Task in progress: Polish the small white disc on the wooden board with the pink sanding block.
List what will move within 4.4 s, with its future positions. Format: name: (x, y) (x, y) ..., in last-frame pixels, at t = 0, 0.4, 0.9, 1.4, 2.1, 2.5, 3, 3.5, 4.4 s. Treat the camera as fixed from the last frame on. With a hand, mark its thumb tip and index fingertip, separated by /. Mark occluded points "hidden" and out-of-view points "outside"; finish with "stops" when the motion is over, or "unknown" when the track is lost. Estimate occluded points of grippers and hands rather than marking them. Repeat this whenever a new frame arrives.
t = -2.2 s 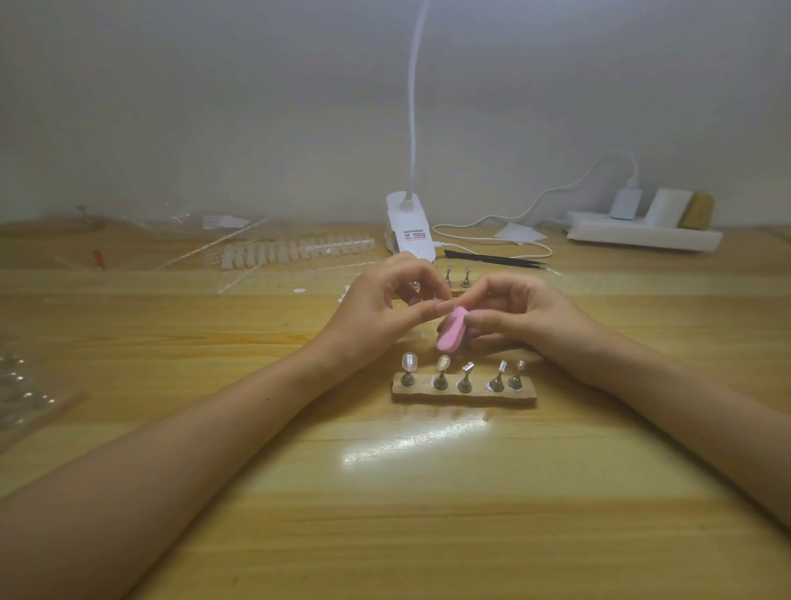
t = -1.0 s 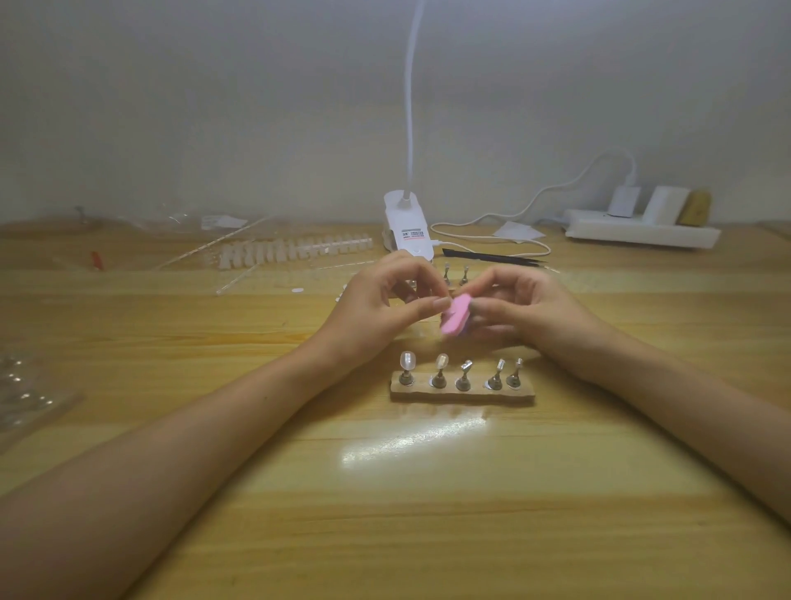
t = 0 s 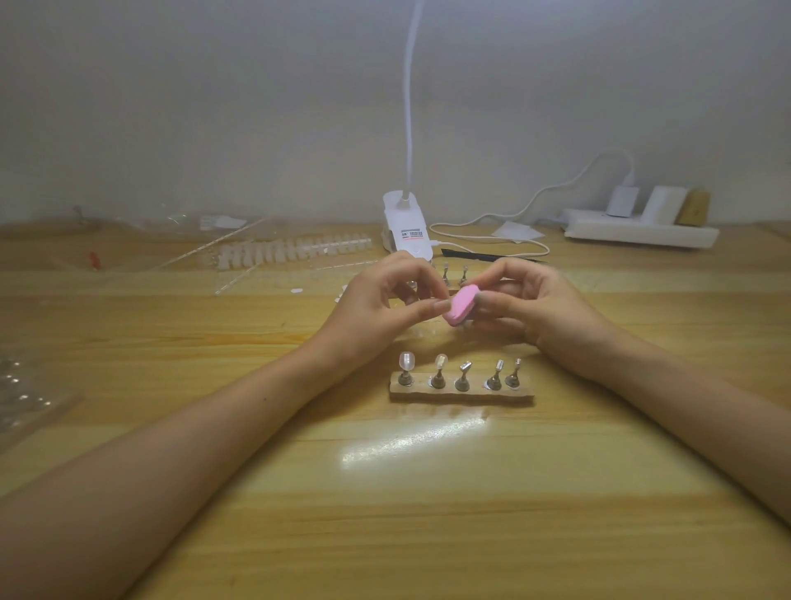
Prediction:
pink and purple sanding block: (461, 304) (454, 320) (453, 318) (457, 309) (458, 307) (472, 283) (479, 305) (489, 335) (489, 335)
clear artificial nail tip: hidden hidden hidden hidden hidden (456, 308) (454, 309) (487, 278) (456, 343)
left hand: (447, 307)/(446, 303) (448, 304)/(446, 302) (446, 305)/(444, 303) (446, 306)/(444, 302) (446, 306)/(444, 302) (455, 312)/(453, 308) (461, 313)/(455, 314) (474, 376)/(487, 308) (469, 355)/(468, 301)
right hand: (469, 302)/(464, 295) (463, 311)/(459, 304) (463, 311)/(459, 303) (466, 305)/(459, 298) (466, 305)/(462, 298) (490, 282)/(488, 274) (462, 327)/(459, 304) (486, 286)/(489, 270) (456, 346)/(457, 338)

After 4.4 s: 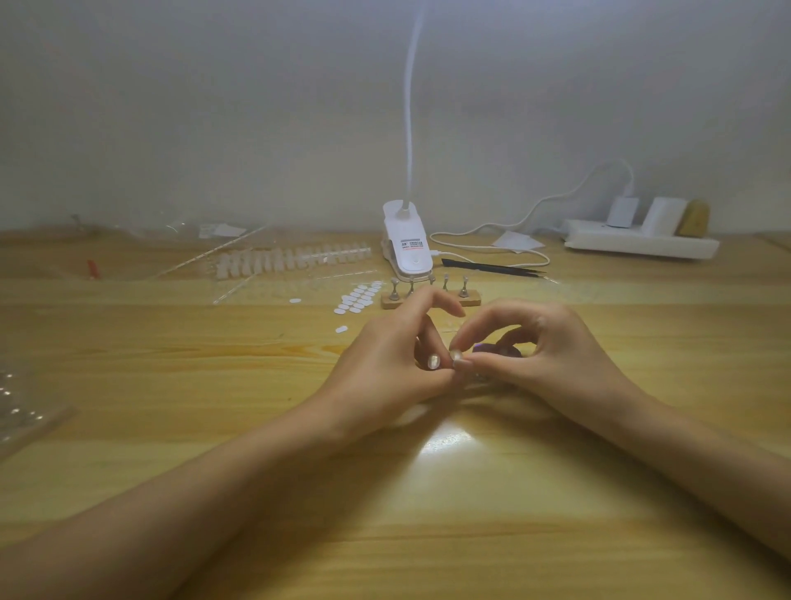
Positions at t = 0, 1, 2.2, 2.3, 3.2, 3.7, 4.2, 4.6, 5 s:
pink and purple sanding block: (493, 351) (493, 351) (493, 351) (493, 351) (493, 351) (493, 351) (480, 349) (459, 324) (468, 342)
clear artificial nail tip: hidden hidden hidden hidden (450, 304) (418, 286) (437, 309) (442, 313) (448, 334)
left hand: (470, 369)/(468, 313) (462, 372)/(469, 287) (441, 338)/(448, 317) (441, 338)/(450, 305) (447, 303)/(436, 305) (419, 288)/(410, 292) (438, 310)/(431, 314) (446, 312)/(441, 315) (451, 333)/(442, 335)
right hand: (457, 359)/(457, 351) (448, 347)/(446, 342) (466, 339)/(469, 327) (468, 340)/(471, 324) (459, 334)/(461, 326) (467, 319)/(465, 328) (482, 356)/(474, 339) (466, 339)/(449, 316) (470, 319)/(465, 334)

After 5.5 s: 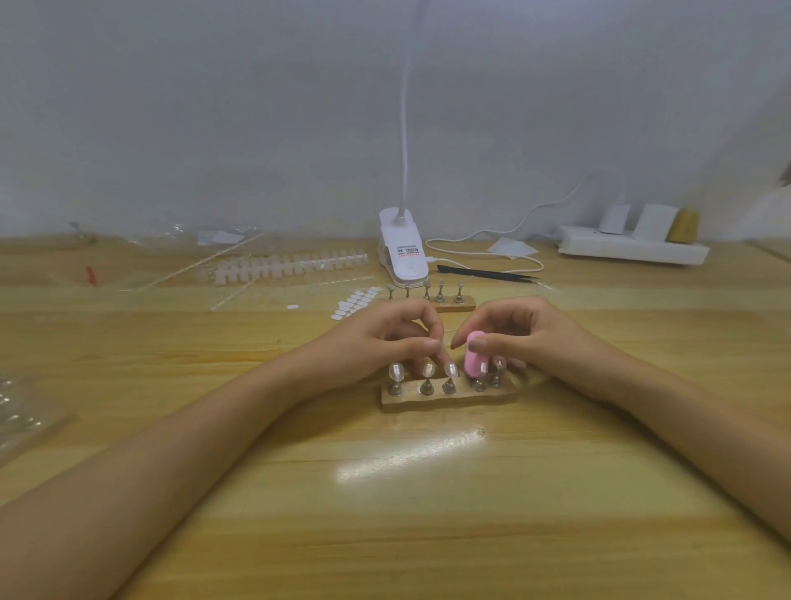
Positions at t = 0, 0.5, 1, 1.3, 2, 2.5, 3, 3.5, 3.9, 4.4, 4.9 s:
pink and purple sanding block: (476, 354) (454, 340) (464, 335) (455, 351) (454, 344) (465, 328) (474, 320) (467, 331) (466, 324) (464, 335) (454, 339)
clear artificial nail tip: (441, 344) (446, 325) (448, 327) (449, 328) (449, 326) (450, 327) (455, 333) (452, 331) (449, 327) (450, 320) (452, 317)
left hand: (440, 343)/(436, 347) (446, 324)/(440, 329) (448, 329)/(437, 332) (449, 328)/(441, 330) (447, 325)/(440, 328) (449, 330)/(443, 333) (450, 333)/(444, 335) (449, 333)/(444, 333) (449, 329)/(443, 331) (451, 323)/(443, 326) (453, 321)/(442, 326)
right hand: (465, 339)/(454, 345) (450, 333)/(453, 335) (460, 308)/(457, 326) (452, 313)/(453, 332) (453, 311)/(453, 328) (456, 301)/(457, 323) (466, 289)/(464, 318) (458, 299)/(458, 325) (457, 296)/(456, 320) (458, 303)/(455, 325) (453, 337)/(446, 330)

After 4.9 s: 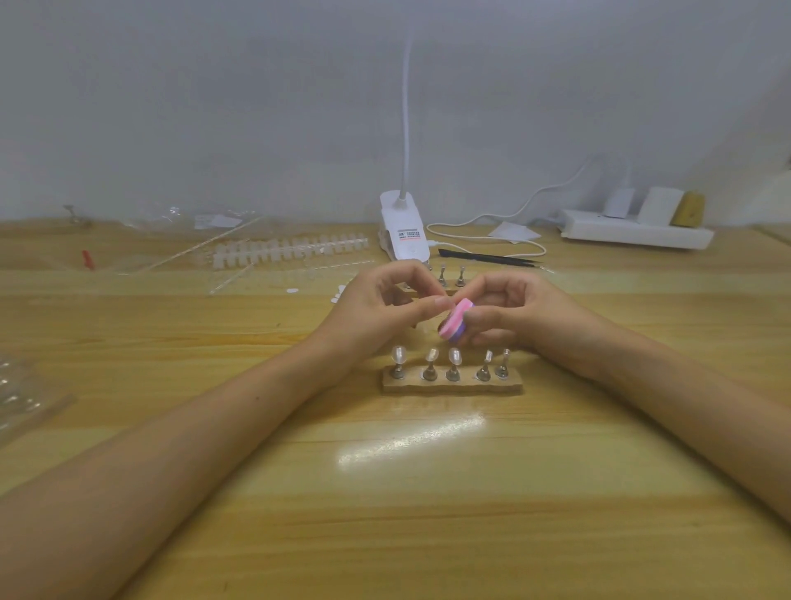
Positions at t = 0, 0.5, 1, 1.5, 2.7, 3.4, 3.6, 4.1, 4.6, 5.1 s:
pink and purple sanding block: (456, 320) (451, 324) (462, 300) (463, 298) (459, 306) (453, 313) (451, 321) (461, 300) (456, 309) (456, 310)
right hand: (455, 319)/(448, 313) (457, 317)/(449, 304) (465, 301)/(473, 287) (466, 297)/(475, 287) (464, 300)/(470, 291) (455, 310)/(463, 296) (454, 312)/(462, 301) (468, 291)/(471, 285) (459, 300)/(462, 295) (460, 301)/(464, 294)

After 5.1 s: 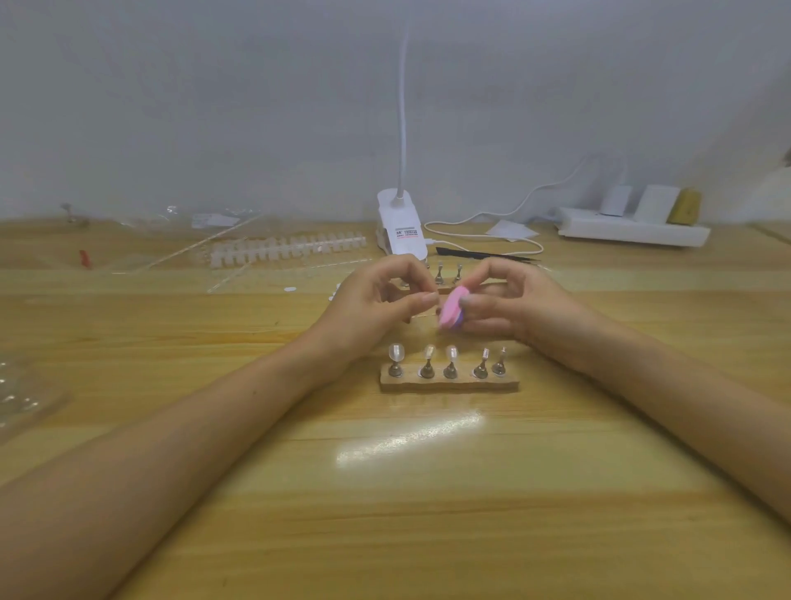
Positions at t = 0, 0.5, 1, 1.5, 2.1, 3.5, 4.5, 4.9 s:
pink and purple sanding block: (454, 308) (447, 317) (445, 325) (443, 327) (458, 297) (457, 296) (448, 309) (454, 305)
right hand: (457, 299)/(461, 292) (454, 310)/(458, 296) (451, 313)/(454, 300) (446, 318)/(452, 305) (462, 297)/(464, 286) (460, 297)/(464, 288) (454, 305)/(457, 295) (461, 299)/(460, 292)

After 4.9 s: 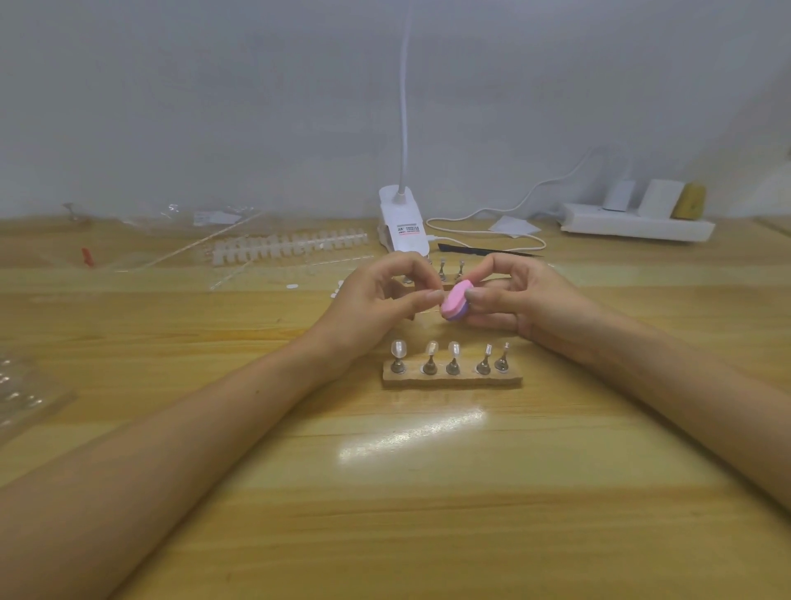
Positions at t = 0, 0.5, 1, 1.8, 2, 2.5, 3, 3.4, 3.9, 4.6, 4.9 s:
pink and purple sanding block: (456, 301) (460, 292) (461, 288) (453, 307) (464, 282) (461, 289) (452, 308) (461, 289) (457, 298) (469, 280) (478, 272)
right hand: (464, 295)/(462, 288) (465, 285)/(466, 283) (466, 288)/(469, 282) (461, 298)/(465, 287) (470, 284)/(470, 275) (467, 287)/(468, 279) (459, 302)/(461, 292) (464, 293)/(467, 283) (461, 295)/(463, 286) (480, 270)/(473, 267) (491, 269)/(498, 259)

